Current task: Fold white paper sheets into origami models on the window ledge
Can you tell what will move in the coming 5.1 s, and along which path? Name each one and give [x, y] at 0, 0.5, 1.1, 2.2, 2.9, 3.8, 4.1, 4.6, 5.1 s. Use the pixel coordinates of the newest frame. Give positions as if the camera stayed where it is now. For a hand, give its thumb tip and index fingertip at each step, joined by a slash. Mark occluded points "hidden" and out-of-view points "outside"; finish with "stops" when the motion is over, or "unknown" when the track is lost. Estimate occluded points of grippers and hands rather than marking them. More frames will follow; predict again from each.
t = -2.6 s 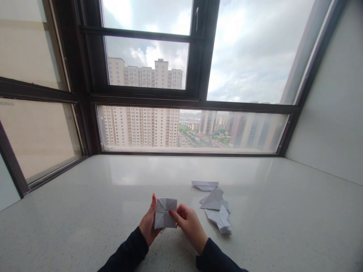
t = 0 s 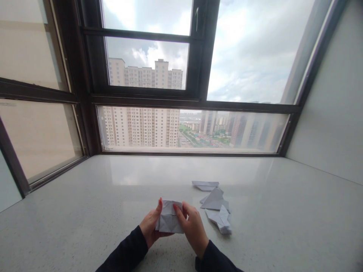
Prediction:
left hand: [162, 199]/[174, 210] [173, 209]/[176, 217] [168, 205]/[174, 216] [165, 203]/[173, 198] [167, 207]/[176, 206] [169, 210]/[171, 203] [170, 208]/[171, 209] [170, 207]/[171, 211] [168, 210]/[163, 227]
right hand: [175, 206]/[179, 219] [173, 208]/[178, 221] [171, 209]/[176, 219] [170, 213]/[167, 218] [169, 214]/[167, 218] [172, 210]/[172, 218] [174, 207]/[172, 213] [174, 204]/[176, 217] [181, 211]/[188, 224]

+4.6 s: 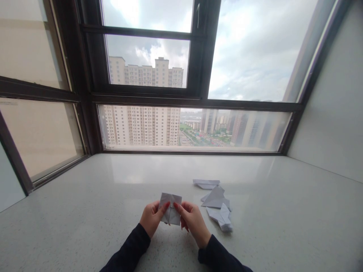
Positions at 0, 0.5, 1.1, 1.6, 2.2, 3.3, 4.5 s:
folded white paper square with flaps: [171, 209] [179, 217] [240, 256] [240, 253] stops
left hand: [171, 205]/[172, 209] [170, 208]/[164, 224] [171, 211]/[164, 227] [170, 213]/[163, 227] [167, 212]/[162, 224] [174, 221]/[182, 224] [171, 219]/[175, 216]
right hand: [175, 202]/[177, 214] [182, 209]/[189, 222] [241, 248]/[251, 261] [245, 244]/[252, 247] [170, 257]/[171, 229] [158, 237]/[155, 217] [160, 237]/[155, 214]

